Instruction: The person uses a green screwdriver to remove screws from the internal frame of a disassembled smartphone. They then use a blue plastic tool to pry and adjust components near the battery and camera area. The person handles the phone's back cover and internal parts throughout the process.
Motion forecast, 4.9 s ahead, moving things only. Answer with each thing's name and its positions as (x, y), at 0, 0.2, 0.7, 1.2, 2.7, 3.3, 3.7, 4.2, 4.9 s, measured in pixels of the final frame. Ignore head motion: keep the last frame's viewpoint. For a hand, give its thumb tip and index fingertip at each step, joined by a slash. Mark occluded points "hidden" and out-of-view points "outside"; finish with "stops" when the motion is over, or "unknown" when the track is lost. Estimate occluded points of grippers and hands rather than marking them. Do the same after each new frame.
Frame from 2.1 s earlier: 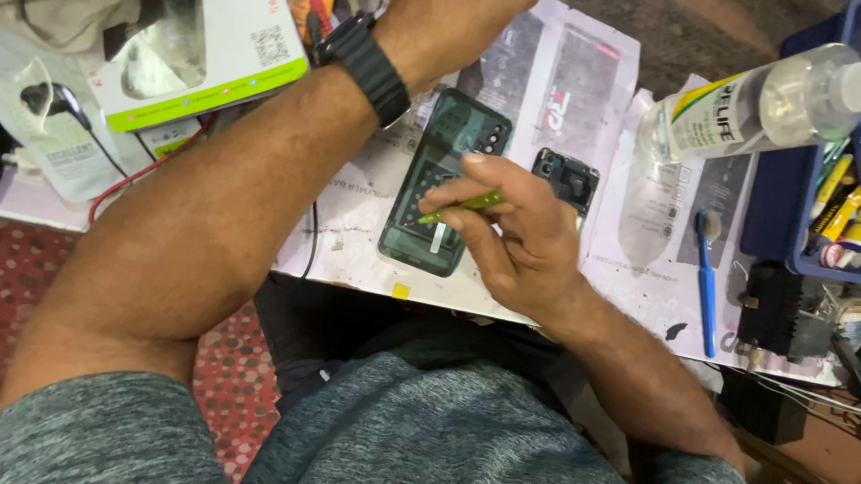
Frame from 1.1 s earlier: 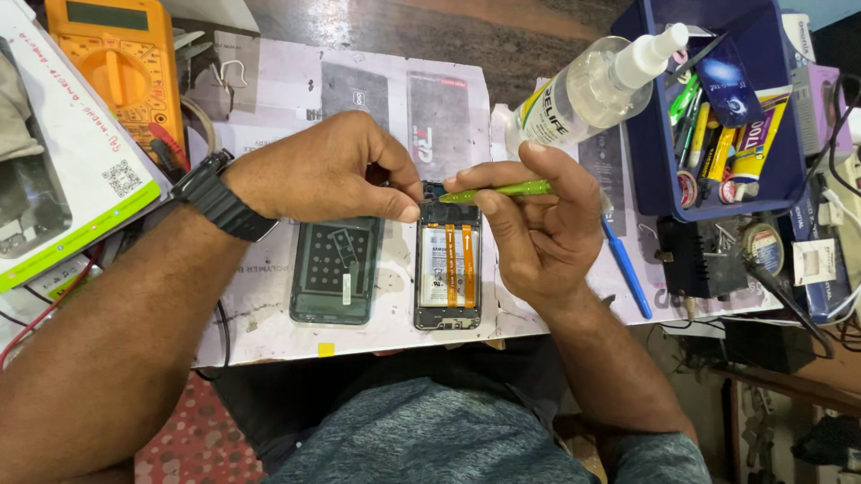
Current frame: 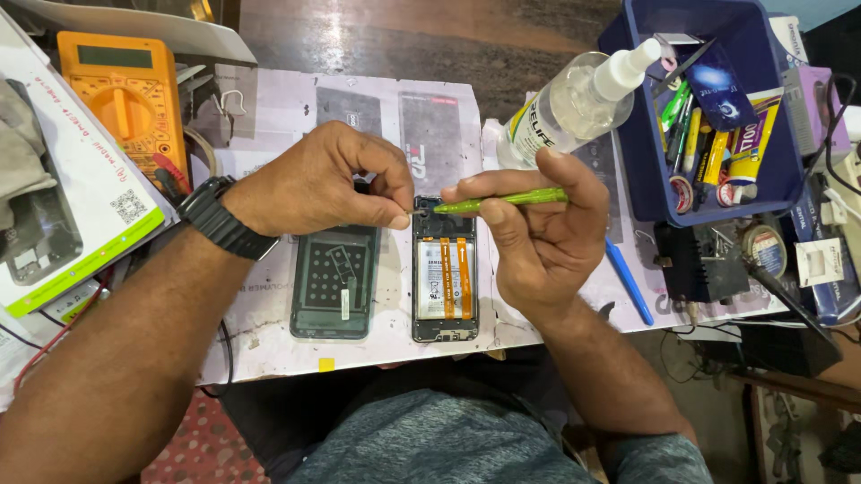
green screwdriver: (500, 202) (497, 201) (501, 198) (510, 220) (501, 222) (475, 224) (487, 224) (467, 244) (476, 240)
left hand: (403, 229)/(403, 217) (403, 231)/(402, 219) (402, 227)/(404, 206) (370, 127)/(376, 111) (363, 104)/(374, 103) (359, 102)/(370, 100) (355, 105)/(365, 102) (351, 108)/(365, 114) (291, 57)/(326, 76)
right hand: (494, 208)/(543, 154) (490, 207)/(539, 153) (494, 205)/(542, 152) (498, 223)/(528, 183) (484, 231)/(505, 192) (476, 232)/(479, 195) (483, 231)/(489, 190) (474, 246)/(479, 214) (475, 244)/(479, 215)

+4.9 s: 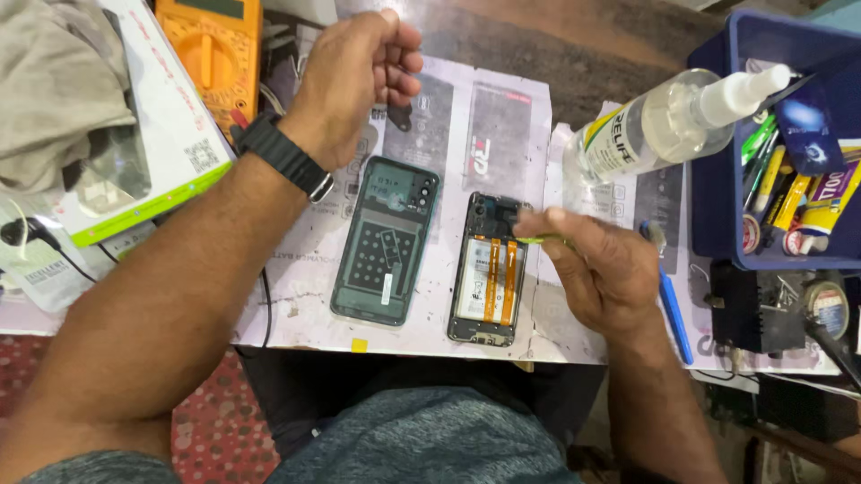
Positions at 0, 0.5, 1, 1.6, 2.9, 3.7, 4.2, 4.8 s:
green screwdriver: (541, 239) (550, 225) (559, 224) (567, 212) (557, 208) (587, 169) (585, 173) (570, 191)
left hand: (384, 18)/(412, 43) (388, 7)/(409, 42) (391, 6)/(414, 41) (453, 143)/(460, 109) (467, 243)/(475, 170) (468, 239)/(480, 165) stops
right hand: (537, 243)/(552, 216) (545, 223)/(562, 189) (543, 226)/(565, 189) (565, 220)/(585, 169) (541, 222)/(572, 180) (580, 174)/(614, 134) (559, 173)/(591, 133) (560, 192)/(590, 159)

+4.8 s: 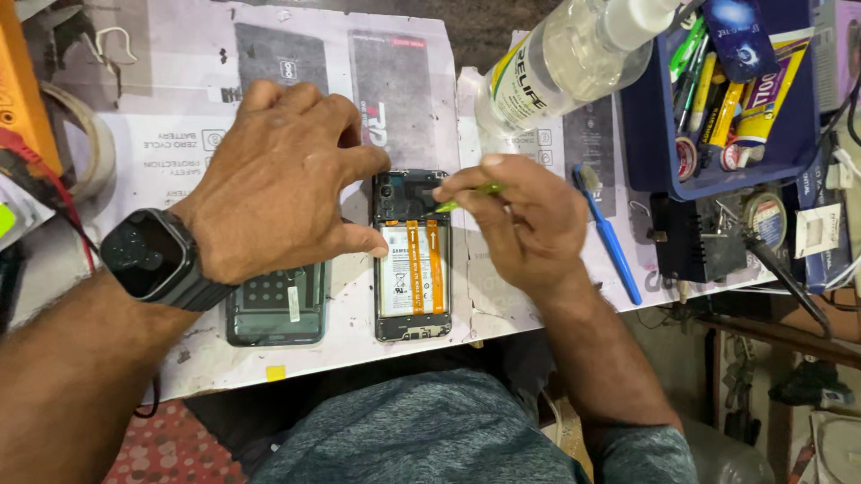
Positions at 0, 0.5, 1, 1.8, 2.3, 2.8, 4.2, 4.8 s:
green screwdriver: (476, 194) (473, 200) (474, 207) (476, 206) (475, 208) (477, 206) (543, 195) hidden
left hand: (378, 255)/(377, 165) (378, 257)/(375, 168) (376, 257)/(373, 170) (377, 256)/(374, 170) (378, 256)/(375, 168) (378, 256)/(375, 167) (322, 179)/(275, 84) (172, 280)/(138, 235)
right hand: (468, 191)/(490, 157) (465, 201)/(485, 169) (466, 208)/(475, 172) (469, 206)/(484, 166) (469, 209)/(481, 173) (468, 206)/(484, 169) (537, 215)/(543, 172) (498, 265)/(510, 243)

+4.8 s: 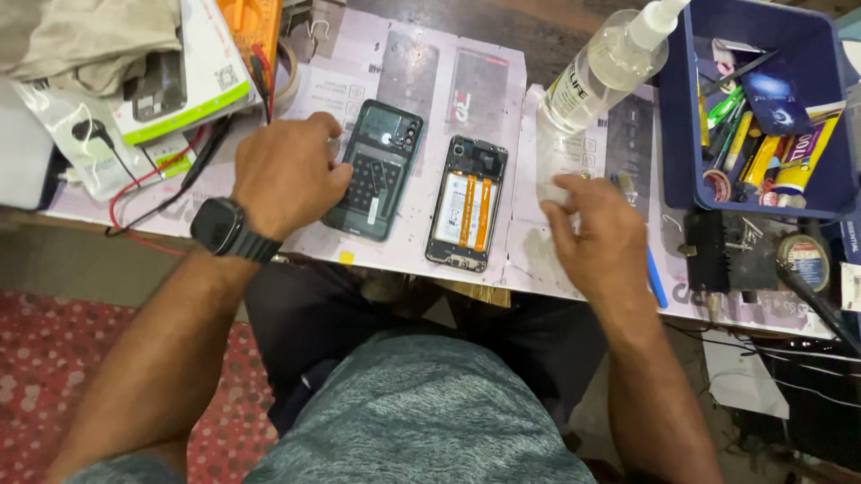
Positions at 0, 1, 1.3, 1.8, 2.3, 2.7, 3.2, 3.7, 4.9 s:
dark green phone back cover: (375, 171) (375, 171) (363, 144) (403, 140) (391, 151) (387, 158) (387, 162) stops
left hand: (341, 164)/(334, 134) (329, 149)/(325, 126) (323, 134)/(319, 108) (370, 132)/(361, 91) (378, 136)/(397, 115) (376, 138)/(401, 119) (377, 142)/(402, 119) (378, 142)/(395, 120) (380, 143)/(389, 123)
right hand: (550, 205)/(561, 180) (435, 107)/(438, 97) (456, 101)/(467, 77) (431, 154)/(437, 120) (420, 168)/(425, 133) (416, 173)/(419, 141) (417, 175)/(419, 147) (398, 145)/(397, 98) (392, 127)/(390, 110)

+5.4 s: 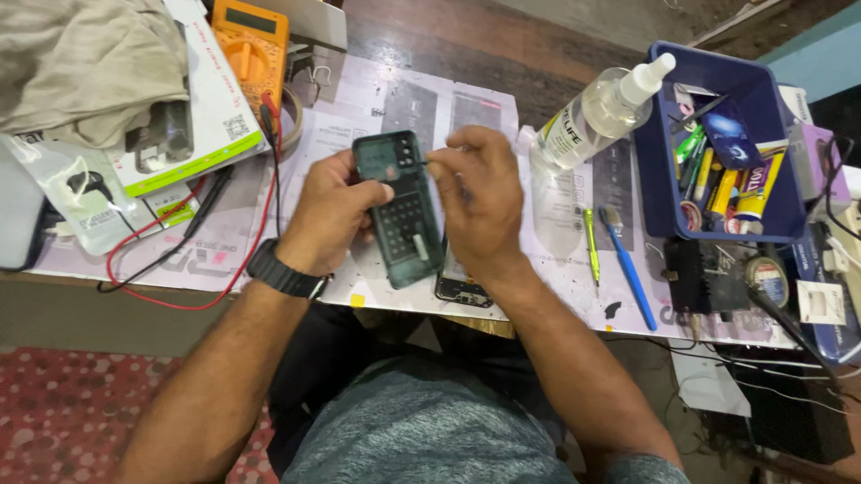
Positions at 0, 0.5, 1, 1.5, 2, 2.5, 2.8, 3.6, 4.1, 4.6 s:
dark green phone back cover: (400, 208) (384, 190) stops
opened smartphone with exposed battery: (460, 282) (460, 282) (460, 282) (460, 282) (513, 252) (512, 251) (507, 244) (508, 212) stops
small teal fingerprint sensor: (429, 161) (493, 191) (517, 216) hidden hidden hidden hidden (514, 208) (511, 208) (504, 210)
left hand: (388, 192)/(393, 174) (455, 216)/(443, 188) (508, 233)/(496, 234) (487, 261)/(462, 205) (505, 238)/(454, 209) (496, 236)/(485, 232) (495, 233)/(490, 223) (489, 226)/(504, 167) (475, 208)/(504, 175) (478, 207)/(503, 175)
right hand: (435, 172)/(433, 160) (512, 196)/(500, 194) (532, 220)/(521, 207) (546, 243)/(535, 246) (524, 276)/(517, 278) (526, 273)/(518, 275) (540, 261)/(532, 261) (522, 214)/(524, 201) (518, 215)/(523, 202) (509, 216)/(512, 205)

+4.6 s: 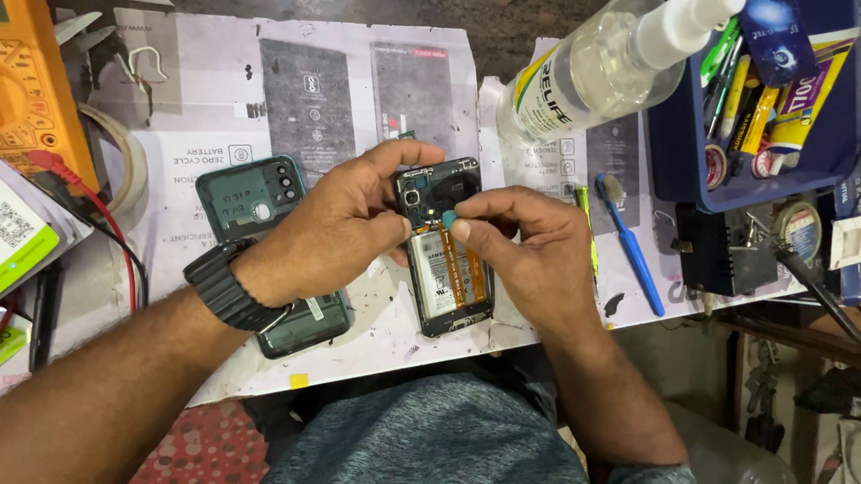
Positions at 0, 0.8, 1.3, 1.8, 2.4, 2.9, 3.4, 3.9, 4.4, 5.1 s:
left hand: (410, 225)/(443, 159) (417, 224)/(440, 164) (415, 224)/(446, 178) (407, 220)/(434, 179) (405, 220)/(440, 189) (402, 221)/(432, 191) (406, 221)/(429, 189) (413, 229)/(427, 192) stops
right hand: (458, 228)/(460, 208) (450, 225)/(453, 205) (453, 228)/(454, 208) (450, 229)/(452, 212) (454, 227)/(454, 207) (451, 224)/(452, 207) (448, 225)/(449, 208) (444, 227)/(445, 210) (460, 223)/(487, 167) (443, 230)/(469, 161)

